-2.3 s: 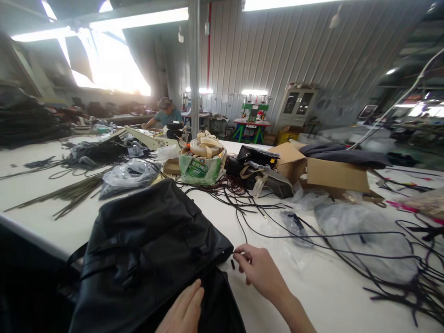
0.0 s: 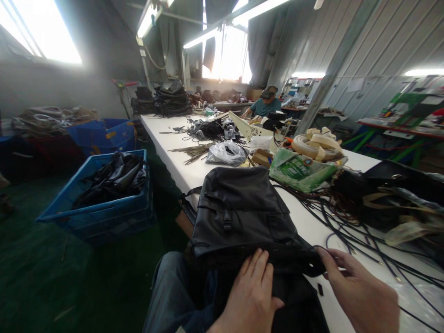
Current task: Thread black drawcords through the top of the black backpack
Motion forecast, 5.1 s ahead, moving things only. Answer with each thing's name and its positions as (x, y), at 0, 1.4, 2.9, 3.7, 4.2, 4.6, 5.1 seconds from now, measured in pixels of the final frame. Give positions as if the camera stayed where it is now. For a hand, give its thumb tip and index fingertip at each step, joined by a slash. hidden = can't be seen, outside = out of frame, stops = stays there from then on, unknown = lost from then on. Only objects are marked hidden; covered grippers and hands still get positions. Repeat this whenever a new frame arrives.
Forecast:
black backpack: (246, 240) (251, 217) (267, 223) (273, 224) (262, 222) (262, 219) (265, 219)
black drawcord: (320, 248) (391, 284) (329, 290) (332, 286) (323, 273) (319, 269) (321, 269)
left hand: (281, 302)/(275, 265) (281, 243)/(278, 240) (318, 283)/(327, 289) (317, 279)/(336, 287) (293, 261)/(307, 268) (298, 257)/(306, 271) (298, 257)/(306, 265)
right hand: (321, 251)/(327, 252) outside/(437, 291) (346, 300)/(329, 287) (331, 286)/(328, 279) (323, 265)/(314, 266) (321, 263)/(311, 261) (322, 260)/(312, 261)

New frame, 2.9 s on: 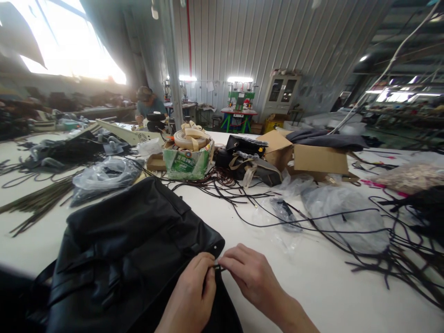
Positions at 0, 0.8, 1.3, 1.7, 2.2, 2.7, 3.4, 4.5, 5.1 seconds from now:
black backpack: (135, 264) (137, 263) (135, 262) (128, 262) (130, 261) (131, 261) (121, 270) (26, 276) (26, 276)
black drawcord: (219, 266) (220, 259) (218, 247) (216, 245) (216, 245) (217, 248) (252, 217) hidden hidden
left hand: (211, 268)/(219, 264) (211, 263)/(223, 255) (197, 258)/(209, 252) (198, 251)/(208, 258) (201, 249)/(208, 250) (202, 248)/(210, 249) (201, 253)/(207, 245) unknown
right hand: (227, 265)/(217, 264) (220, 259)/(216, 256) (216, 240)/(212, 246) (214, 240)/(211, 241) (213, 238)/(212, 240) (211, 248)/(208, 247) (285, 193)/(288, 196) unknown

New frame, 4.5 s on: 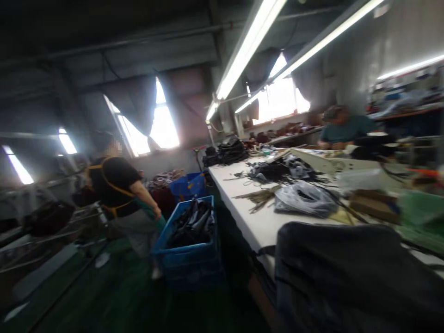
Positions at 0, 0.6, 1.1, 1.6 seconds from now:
black backpack: (357, 291) (357, 291) outside outside

